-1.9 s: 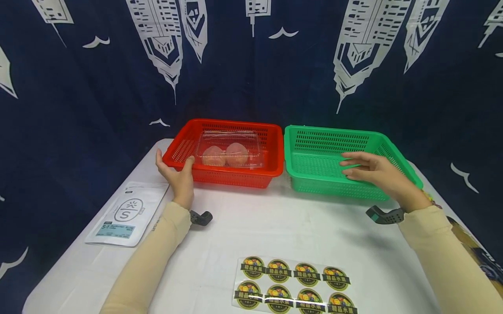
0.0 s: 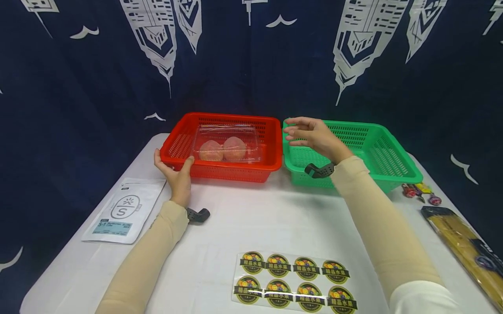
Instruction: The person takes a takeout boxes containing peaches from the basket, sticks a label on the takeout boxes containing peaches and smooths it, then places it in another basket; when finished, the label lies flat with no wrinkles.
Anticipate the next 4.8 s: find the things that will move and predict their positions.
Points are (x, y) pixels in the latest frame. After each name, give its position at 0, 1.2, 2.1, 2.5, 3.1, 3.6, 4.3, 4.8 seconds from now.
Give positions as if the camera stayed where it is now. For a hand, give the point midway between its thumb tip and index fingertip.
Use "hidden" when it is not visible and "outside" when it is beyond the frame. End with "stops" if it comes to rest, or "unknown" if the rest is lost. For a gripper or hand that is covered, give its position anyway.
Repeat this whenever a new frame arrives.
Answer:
right hand: (292, 128) (270, 117) (261, 134) (256, 142) (254, 142) (251, 137) (258, 122) (260, 119)

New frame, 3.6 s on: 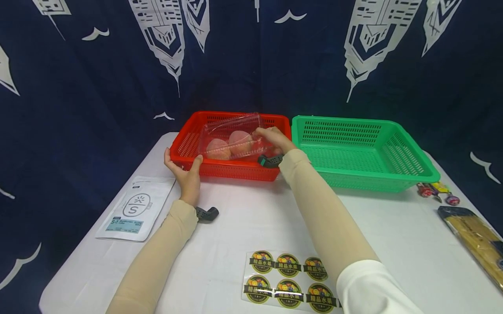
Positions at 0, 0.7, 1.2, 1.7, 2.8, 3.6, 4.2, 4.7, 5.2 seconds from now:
clear plastic box of peaches: (233, 140) (233, 138) (238, 135) (249, 130) (280, 120) (296, 139) (303, 157) (305, 172) (310, 189)
right hand: (259, 136) (266, 120) (268, 117) (279, 111) (321, 110) (344, 129) (355, 148) (359, 165) (364, 181)

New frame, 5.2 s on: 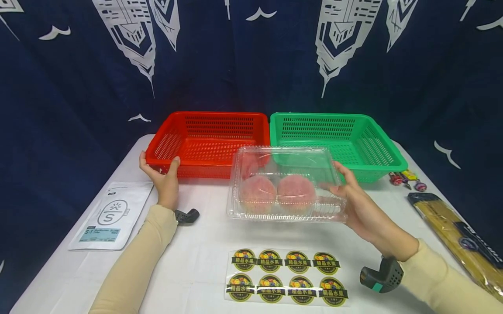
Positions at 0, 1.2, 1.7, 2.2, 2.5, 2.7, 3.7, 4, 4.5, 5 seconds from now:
clear plastic box of peaches: (286, 185) (283, 204) stops
right hand: (337, 174) (327, 197) (327, 193) (327, 190) (326, 187) (323, 187) (289, 220) (275, 243) (257, 266) (251, 259)

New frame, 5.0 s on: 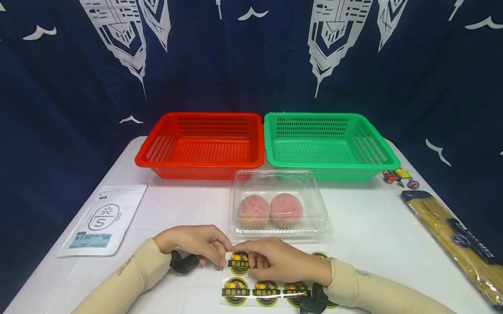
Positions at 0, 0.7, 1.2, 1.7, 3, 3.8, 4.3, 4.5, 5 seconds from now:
round black and gold fruit sticker: (239, 263) (241, 263) (244, 260) (249, 250) (275, 189) stops
left hand: (234, 261) (238, 270) (235, 266) (234, 234) (242, 187) stops
right hand: (246, 261) (249, 261) (257, 262) (264, 252) (287, 190) (288, 189) (286, 187) (286, 189) (284, 192)

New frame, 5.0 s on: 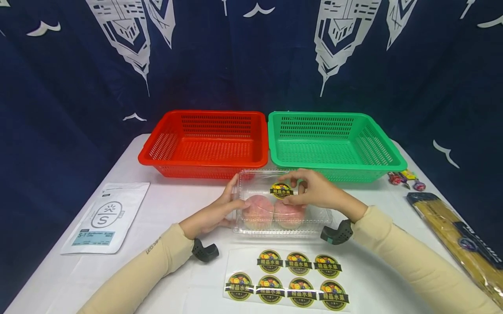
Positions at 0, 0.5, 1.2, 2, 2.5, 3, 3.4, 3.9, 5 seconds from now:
clear plastic box of peaches: (283, 203) (283, 204) (282, 204) (282, 206) (282, 209) (286, 212) (295, 209) (312, 182) (331, 133)
round black and gold fruit sticker: (281, 190) (281, 191) (281, 191) (282, 193) (282, 196) (286, 200) (295, 195) (309, 164) (326, 116)
left hand: (247, 187) (247, 189) (247, 190) (245, 189) (247, 190) (250, 193) (255, 187) (264, 158) (287, 118)
right hand: (288, 192) (305, 176) (376, 131) (426, 142) (401, 154) stops

